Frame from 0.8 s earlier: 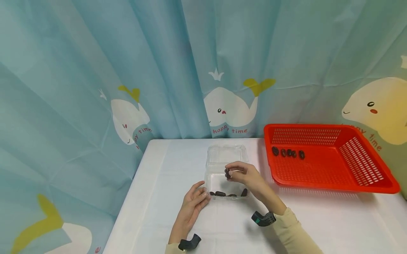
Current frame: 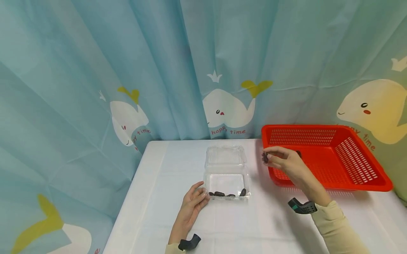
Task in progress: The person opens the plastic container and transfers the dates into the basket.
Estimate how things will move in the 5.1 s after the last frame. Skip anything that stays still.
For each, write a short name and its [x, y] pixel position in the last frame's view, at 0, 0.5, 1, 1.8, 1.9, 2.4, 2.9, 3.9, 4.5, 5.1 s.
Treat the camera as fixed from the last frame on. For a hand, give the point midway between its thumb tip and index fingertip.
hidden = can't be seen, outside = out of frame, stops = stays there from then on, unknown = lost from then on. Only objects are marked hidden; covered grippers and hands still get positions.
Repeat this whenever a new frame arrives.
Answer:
dark dried date: [265, 157] [281, 153] [278, 160] [275, 164] [274, 165] [275, 166] [274, 166] hidden [274, 166] [274, 166]
right hand: [265, 155] [279, 150] [277, 157] [274, 162] [274, 162] [275, 162] [273, 161] [243, 166] [228, 180] [217, 189]

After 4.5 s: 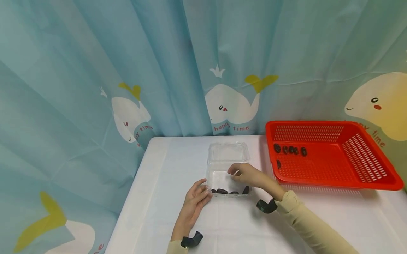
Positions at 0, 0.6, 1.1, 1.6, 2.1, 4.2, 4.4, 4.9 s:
dark dried date: [222, 191] [222, 191] [219, 190] [220, 189] [221, 186] [278, 143] [280, 148] [285, 158]
right hand: [231, 177] [219, 187] [217, 191] [218, 193] [219, 186] [285, 146] [285, 146] [283, 155]

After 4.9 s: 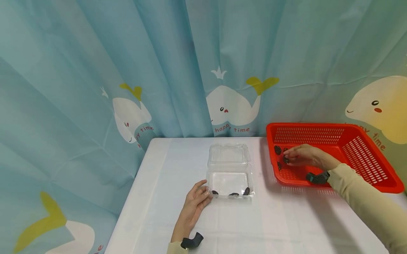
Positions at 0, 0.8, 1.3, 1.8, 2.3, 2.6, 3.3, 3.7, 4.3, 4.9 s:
right hand: [284, 157] [286, 162] [288, 162] [289, 161] [280, 153] [273, 152] [246, 171] [233, 182] [220, 189] [216, 193]

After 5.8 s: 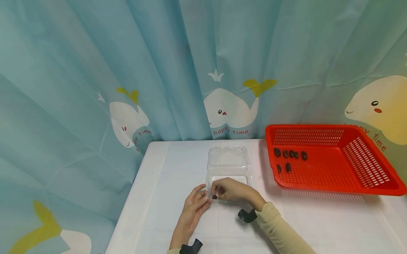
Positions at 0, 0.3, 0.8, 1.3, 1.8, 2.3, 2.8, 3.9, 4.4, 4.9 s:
dark dried date: [214, 197] [214, 197] [215, 193] [222, 179] [242, 160] [269, 150] [295, 151] [295, 161] [294, 167] [295, 169]
right hand: [217, 198] [217, 199] [215, 195] [223, 180] [243, 160] [271, 150] [298, 150] [295, 161] [295, 165] [298, 165]

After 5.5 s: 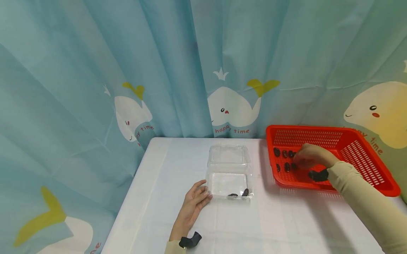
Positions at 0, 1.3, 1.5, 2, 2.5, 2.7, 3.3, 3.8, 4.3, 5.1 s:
right hand: [295, 163] [263, 167] [256, 173] [243, 188] [243, 193] [245, 196] [247, 195] [248, 195] [247, 195] [244, 191]

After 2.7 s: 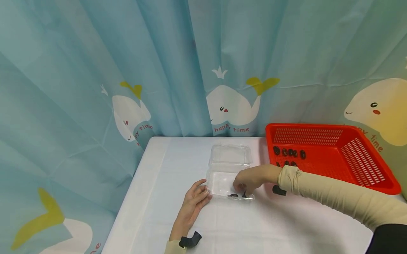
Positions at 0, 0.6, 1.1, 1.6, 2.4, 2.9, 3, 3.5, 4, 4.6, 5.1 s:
dark dried date: [245, 194] [244, 191] [244, 191] [243, 191] [242, 186] [251, 163] [258, 157] [289, 140] [295, 146] [300, 161] [301, 163]
right hand: [245, 195] [246, 194] [247, 194] [247, 194] [244, 190] [254, 167] [260, 160] [289, 140] [296, 144] [301, 159] [304, 163]

